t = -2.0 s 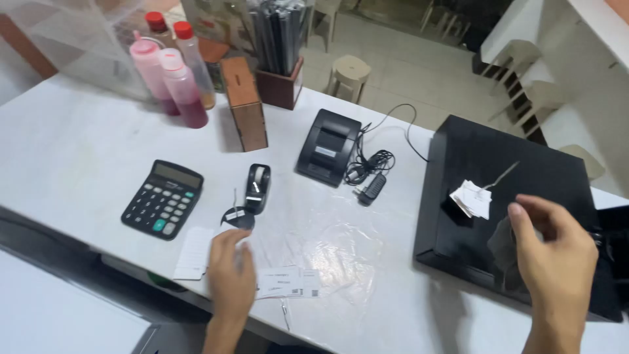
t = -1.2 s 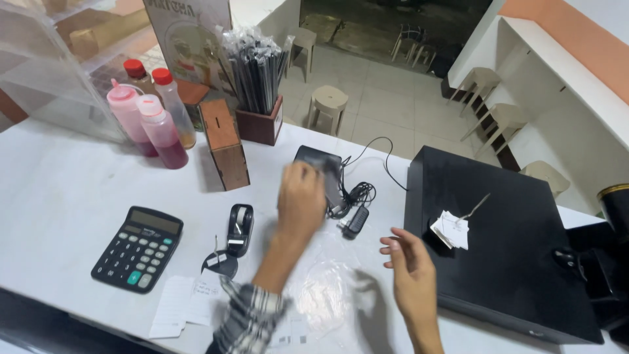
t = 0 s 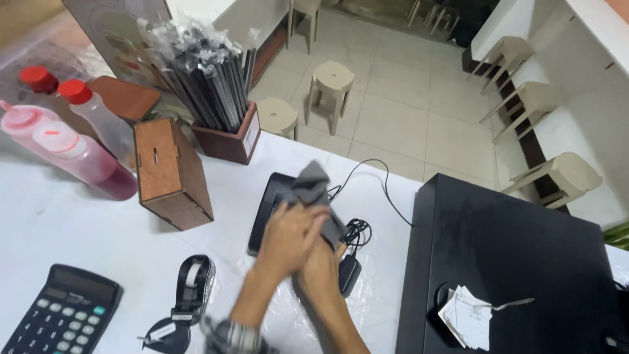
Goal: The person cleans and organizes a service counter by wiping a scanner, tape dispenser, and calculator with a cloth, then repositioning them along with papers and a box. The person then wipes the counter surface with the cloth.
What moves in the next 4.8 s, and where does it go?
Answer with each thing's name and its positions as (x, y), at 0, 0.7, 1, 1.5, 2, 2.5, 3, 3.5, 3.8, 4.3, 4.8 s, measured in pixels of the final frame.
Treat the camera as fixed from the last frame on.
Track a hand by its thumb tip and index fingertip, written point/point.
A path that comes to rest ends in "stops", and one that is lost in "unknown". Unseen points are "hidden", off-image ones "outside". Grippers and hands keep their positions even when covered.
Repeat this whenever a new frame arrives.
gray cleaning cloth: (314, 195) (244, 283) (271, 197) (297, 196) (297, 250) (294, 246) (302, 197) (258, 190) (269, 209) (269, 199) (411, 150)
black receipt printer: (275, 211) (286, 244) (293, 248) (273, 249) (275, 239) (281, 235) (288, 237) (273, 226) (286, 235) (306, 230) (465, 188)
black power adapter with bundled cable: (352, 256) (352, 256) (352, 256) (330, 285) (328, 292) (328, 292) (328, 292) (321, 284) (328, 302) (342, 320) (606, 206)
left hand: (323, 218)/(325, 211) (265, 299)/(274, 297) (261, 193)/(273, 196) (313, 220)/(307, 218) (297, 283)/(302, 248) (297, 266)/(289, 254) (318, 203)/(302, 190) (303, 212)/(259, 184) (310, 258)/(275, 198) (305, 219)/(286, 190) (488, 167)/(416, 141)
right hand: (293, 249)/(301, 225) (307, 236)/(311, 241) (318, 240)/(317, 243) (338, 254)/(323, 237) (327, 259)/(318, 242) (325, 258)/(317, 242) (345, 247)/(344, 228) (316, 264)/(324, 264) (314, 306)/(331, 283) (379, 284)/(365, 297) outside/(594, 145)

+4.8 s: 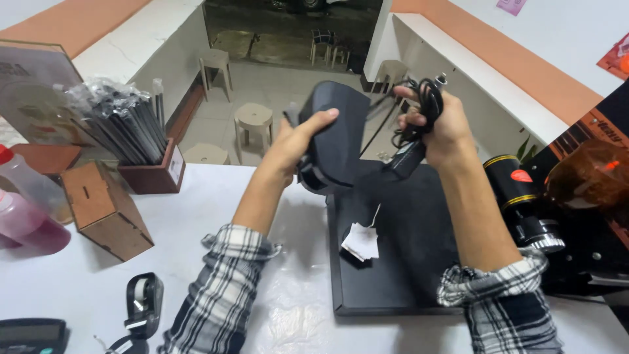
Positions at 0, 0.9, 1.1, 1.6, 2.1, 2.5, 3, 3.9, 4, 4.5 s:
gray cleaning cloth: (293, 120) (306, 108) (318, 117) (345, 139) (329, 182) (329, 196) (329, 202) (326, 202) (328, 201) (326, 196)
black receipt printer: (332, 136) (330, 137) (359, 164) (365, 176) (361, 169) stops
black power adapter with bundled cable: (415, 128) (388, 133) (399, 155) (413, 188) (395, 187) (410, 181) (410, 196) (405, 190) (404, 189) (391, 193)
left hand: (330, 112)/(302, 119) (340, 120)/(296, 115) (378, 152)/(334, 132) (382, 142)/(340, 147) (353, 204)/(332, 182) (342, 208)/(332, 199) (339, 210)/(331, 206) (338, 208)/(330, 204) (339, 208)/(333, 203) (336, 203)/(331, 192)
right hand: (429, 85)/(397, 94) (384, 112)/(383, 128) (405, 142)/(406, 149) (411, 163)/(412, 168) (383, 151)/(380, 151) (418, 175)/(426, 163) (412, 200)/(410, 193) (416, 170)/(407, 154) (401, 163)/(396, 150) (374, 170)/(390, 141)

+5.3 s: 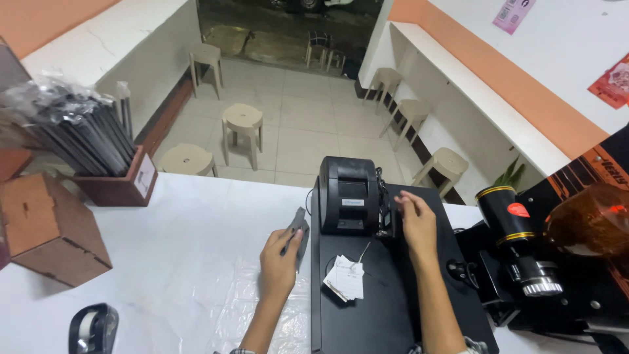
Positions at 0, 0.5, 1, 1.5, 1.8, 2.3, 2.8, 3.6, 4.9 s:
gray cleaning cloth: (297, 232) (308, 216) (280, 326) outside outside outside outside outside outside
black receipt printer: (350, 195) (346, 195) (353, 216) stops
black power adapter with bundled cable: (387, 214) (380, 214) (396, 228) stops
black tape dispenser: (93, 329) (93, 329) (93, 329) (93, 329) (97, 344) outside outside outside outside
left hand: (299, 233)/(300, 230) (328, 230)/(315, 207) (292, 304)/(284, 293) outside outside outside outside outside outside
right hand: (406, 197)/(401, 191) (380, 224)/(381, 204) (415, 279)/(417, 260) outside/(184, 353) outside/(58, 329) outside outside outside outside

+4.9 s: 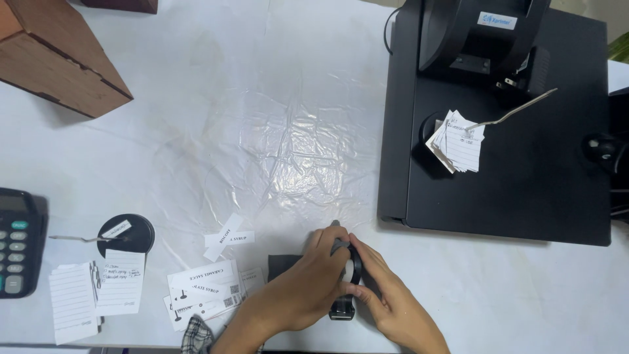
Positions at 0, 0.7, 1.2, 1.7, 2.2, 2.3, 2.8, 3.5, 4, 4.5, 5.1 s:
gray cleaning cloth: (287, 265) (285, 267) (298, 259) (293, 262) (295, 261) (295, 261) (297, 264) (300, 267) (303, 270) (326, 274) (326, 300)
black tape dispenser: (346, 279) (345, 281) (355, 278) (364, 279) (365, 283) (365, 283) (364, 287) (362, 287) (359, 285) (355, 287) (361, 304)
left hand: (361, 290)/(346, 257) (359, 291)/(350, 262) (363, 290)/(359, 258) (353, 277)/(350, 253) (359, 295)/(358, 260) (359, 300)/(356, 263) (366, 300)/(366, 262) (359, 296)/(354, 268) (347, 288)/(368, 273) (333, 281)/(354, 251) (354, 305)/(355, 267)
right hand: (349, 287)/(352, 236) (355, 291)/(346, 235) (366, 290)/(354, 233) (366, 288)/(361, 237) (367, 291)/(363, 239) (366, 291)/(363, 239) (367, 294)/(363, 239) (367, 291)/(362, 243) (363, 290)/(365, 238) (363, 292)/(362, 241) (365, 297)/(372, 261)

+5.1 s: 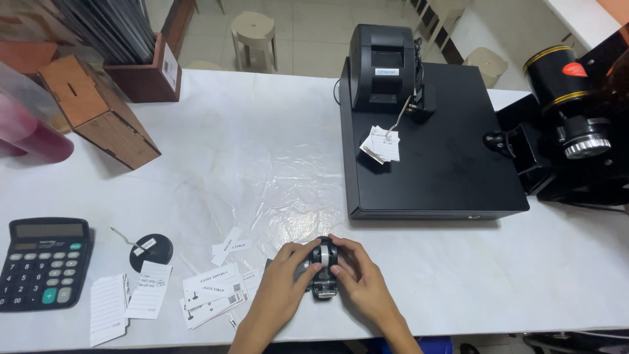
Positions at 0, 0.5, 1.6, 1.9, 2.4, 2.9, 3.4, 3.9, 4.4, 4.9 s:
gray cleaning cloth: (298, 267) (267, 275) (288, 275) (316, 279) (353, 273) (349, 154) (324, 162) (334, 136) hidden hidden
black tape dispenser: (324, 265) (321, 267) (320, 268) (337, 265) (437, 210) (435, 206) (392, 186) (363, 175) (410, 146) (354, 131)
receipt spike with stacked paper slips: (379, 146) (379, 146) (379, 146) (379, 146) (379, 146) (364, 148) (363, 128) (361, 127) (347, 142) (298, 195)
left hand: (318, 266)/(317, 242) (318, 262)/(317, 238) (307, 266)/(304, 259) (336, 273)/(323, 263) (357, 258)/(355, 242) (363, 168)/(345, 130) (343, 162)/(319, 135) (349, 140)/(336, 117) (343, 119)/(346, 116) (290, 176)/(289, 172)
right hand: (331, 269)/(332, 240) (331, 267)/(332, 246) (330, 270)/(329, 249) (347, 270)/(344, 250) (456, 209)/(458, 188) (455, 202)/(455, 184) (410, 181)/(407, 167) (380, 170)/(377, 158) (426, 137)/(424, 124) (367, 117)/(363, 107)

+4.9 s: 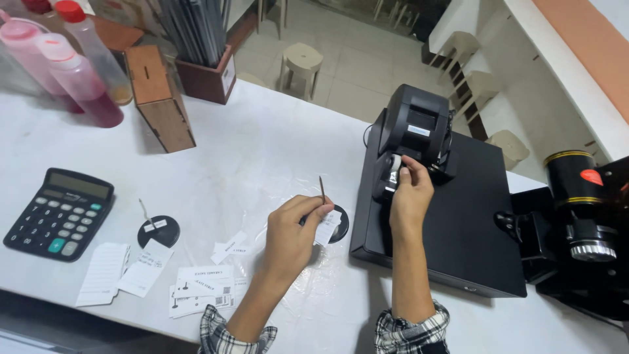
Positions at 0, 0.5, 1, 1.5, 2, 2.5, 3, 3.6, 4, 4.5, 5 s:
gray cleaning cloth: hidden hidden (314, 252) (341, 269) (296, 338) (265, 351) (180, 270) (366, 279) (357, 274) (460, 177) (420, 200)
receipt spike with stacked paper slips: (329, 225) (344, 233) (368, 261) (429, 191) (442, 198) (447, 204) (447, 204) (447, 204) (447, 204) (447, 204) (441, 188)
empty receipt spike with round black base: (158, 232) (158, 232) (158, 232) (158, 232) (158, 232) (158, 232) (188, 237) (378, 282) (387, 280) (390, 297) (482, 203)
left hand: (329, 207)/(328, 202) (344, 217)/(344, 212) (373, 250)/(376, 242) (352, 275)/(350, 258) outside/(295, 331) (256, 344)/(267, 341) (182, 224)/(184, 220) (376, 283)/(378, 275) (372, 276)/(369, 274) (475, 184)/(471, 165) (460, 166)/(454, 163)
right hand: (404, 167)/(402, 157) (375, 186)/(409, 160) (390, 244)/(389, 226) (464, 173)/(461, 172) (474, 189)/(470, 183) (465, 222)/(492, 202) (296, 267)/(295, 243) (381, 276)/(377, 265) (435, 292)/(441, 276) (406, 283)/(407, 284) (507, 186)/(500, 190)

